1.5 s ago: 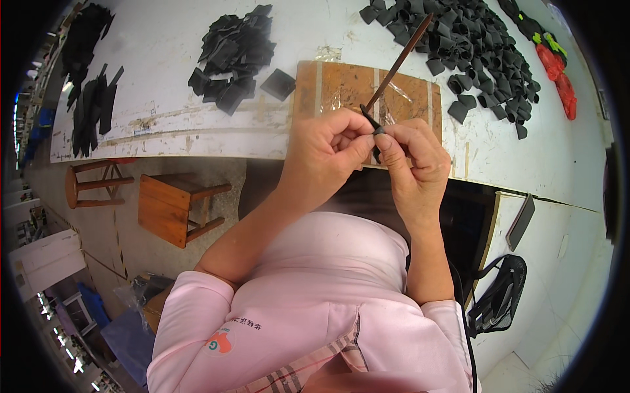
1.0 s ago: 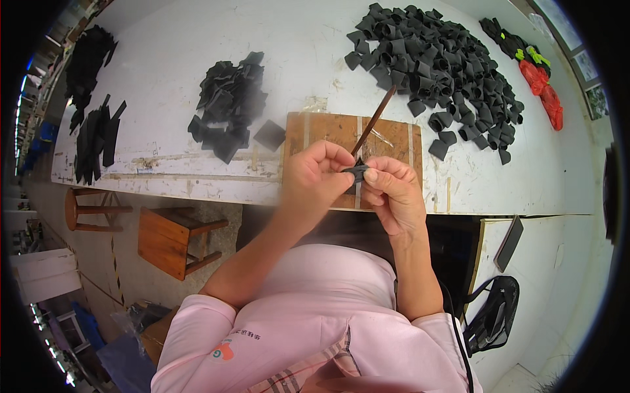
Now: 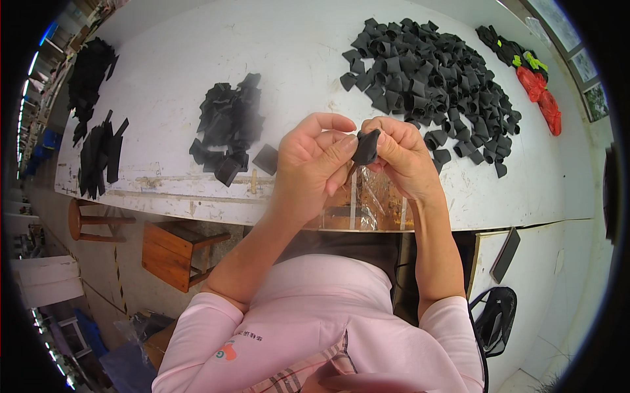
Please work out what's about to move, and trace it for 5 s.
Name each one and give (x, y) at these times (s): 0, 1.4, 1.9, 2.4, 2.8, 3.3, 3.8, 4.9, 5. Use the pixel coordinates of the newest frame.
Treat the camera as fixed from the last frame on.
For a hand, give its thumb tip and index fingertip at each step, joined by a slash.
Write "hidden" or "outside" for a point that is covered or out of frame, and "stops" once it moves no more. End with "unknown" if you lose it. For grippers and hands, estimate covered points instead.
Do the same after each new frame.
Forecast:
black fabric sleeve: (366, 147) (350, 134) (350, 139) (372, 137) (375, 140) hidden hidden hidden hidden
black fabric sleeve: (266, 159) (266, 159) (266, 159) (266, 159) (266, 159) (274, 159) (344, 200) (348, 180) (353, 179)
left hand: (347, 142)/(350, 126) (316, 123)/(326, 117) (316, 131)/(328, 123) (357, 145)/(358, 148) (349, 147)/(334, 161) (261, 166)/(260, 158) (325, 201)/(332, 190) (339, 182)/(339, 176) (341, 182)/(341, 173)
right hand: (381, 133)/(369, 146) (364, 150)/(373, 143) (366, 152)/(372, 148) (379, 148)/(385, 142) (378, 145)/(384, 144) (423, 144)/(412, 140) (352, 190)/(348, 175) (358, 190)/(357, 179) (364, 185)/(365, 178)

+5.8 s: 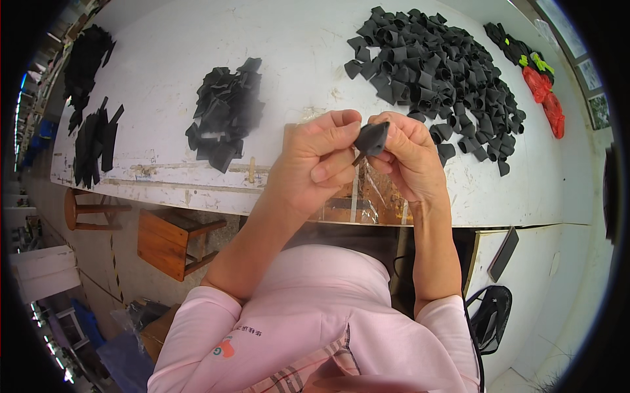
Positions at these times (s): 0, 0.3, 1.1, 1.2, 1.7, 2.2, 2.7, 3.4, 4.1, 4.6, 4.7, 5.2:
black fabric sleeve: (371, 139) (369, 132) (379, 129) (387, 135) (375, 131) (357, 119) (371, 128) hidden hidden hidden hidden hidden
bunch of flat black fabric pieces: hidden hidden hidden hidden hidden hidden hidden (226, 115) (286, 133) stops
black fabric sleeve: hidden hidden hidden hidden hidden hidden hidden hidden hidden hidden (294, 143) (333, 193)
left hand: (348, 125)/(356, 117) (349, 118)/(358, 106) (376, 129)/(381, 117) (371, 124)/(374, 117) (364, 111)/(364, 108) (321, 98)/(333, 104) (369, 124)/(371, 118) (269, 116)/(259, 107) (306, 161)/(306, 158) (290, 148)/(287, 145) (286, 149)/(285, 145) (326, 194)/(331, 189)
right hand: (386, 117)/(377, 143) (383, 113)/(375, 137) (370, 147)/(380, 139) (369, 145)/(380, 142) (364, 143)/(376, 135) (374, 139)/(383, 135) (380, 144)/(381, 136) (451, 104)/(429, 104) (375, 183)/(366, 190) (356, 193)/(351, 197) (351, 194)/(348, 200) (340, 179)/(331, 184)

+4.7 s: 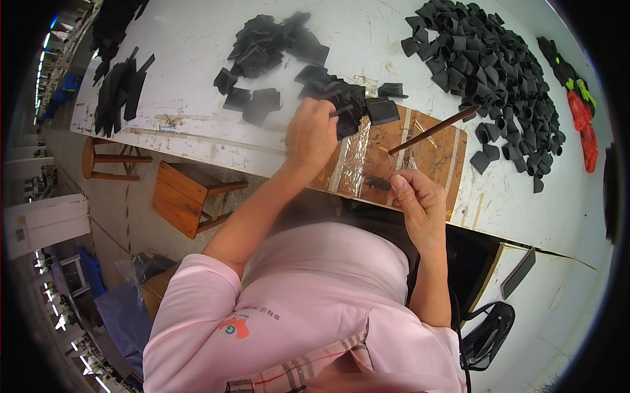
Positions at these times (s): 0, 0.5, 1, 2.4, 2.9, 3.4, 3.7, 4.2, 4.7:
black fabric sleeve: (340, 111) (378, 172) (383, 171) (391, 165) (399, 153) (397, 161) (438, 132) (441, 121) (424, 106)
left hand: (330, 117)/(329, 111) (372, 171)/(379, 167) (374, 164)/(374, 164) (384, 162)/(381, 162) (389, 161)/(387, 146) (391, 159)/(395, 145) (412, 98)/(437, 93) (450, 105)/(459, 69) (404, 90)/(415, 78)
right hand: (396, 177)/(390, 182) (388, 159)/(377, 162) (384, 167)/(386, 160) (404, 167)/(405, 161) (402, 164)/(407, 158) (423, 161)/(414, 167) (475, 113)/(456, 138) (439, 135)/(464, 112) (447, 127)/(455, 124)

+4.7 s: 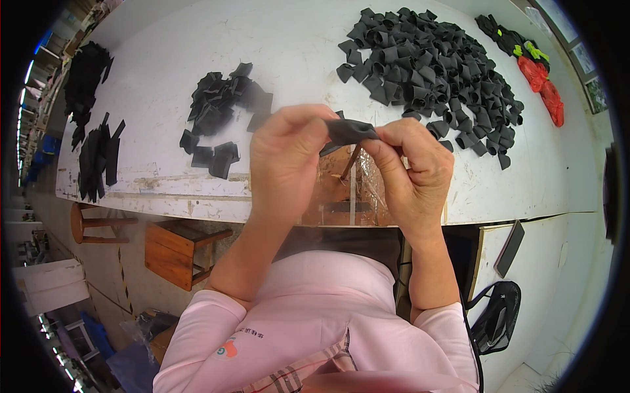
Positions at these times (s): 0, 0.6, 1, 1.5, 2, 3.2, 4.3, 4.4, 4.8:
black fabric sleeve: (349, 131) (377, 128) (355, 142) (365, 121) (371, 120) (377, 113) stops
black fabric sleeve: hidden hidden hidden hidden hidden (352, 208) (346, 187) (345, 180) (347, 185)
left hand: (317, 126)/(326, 112) (363, 129)/(365, 118) (348, 130)/(352, 120) (356, 116)/(359, 110) (339, 120)/(337, 112) (338, 197)/(344, 197) (342, 203)/(341, 202) (342, 202)/(341, 200) (334, 182)/(330, 168)
right hand: (370, 144)/(376, 139) (368, 141)/(369, 142) (365, 146)/(370, 140) (373, 136)/(379, 137) (394, 114)/(393, 117) (361, 205)/(356, 181) (346, 211)/(354, 188) (350, 201)/(354, 187) (360, 184)/(360, 179)

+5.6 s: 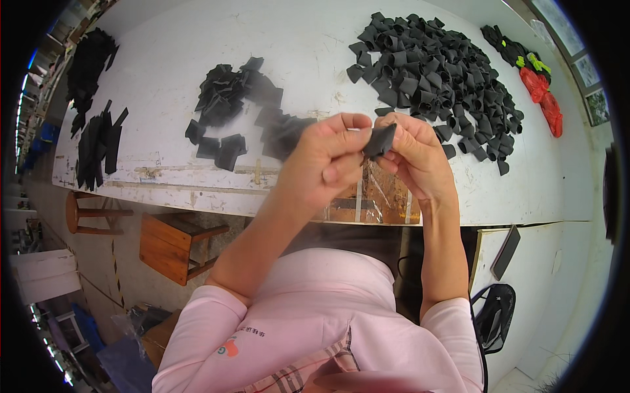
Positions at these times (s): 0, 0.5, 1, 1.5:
black fabric sleeve: (380, 140) (387, 137) (385, 134) (365, 129)
left hand: (357, 126)/(367, 116) (388, 133)/(394, 103) (372, 127)/(376, 118) (332, 115)/(344, 109)
right hand: (394, 115)/(385, 138) (399, 127)/(401, 118) (377, 149)/(386, 126) (379, 153)/(371, 144)

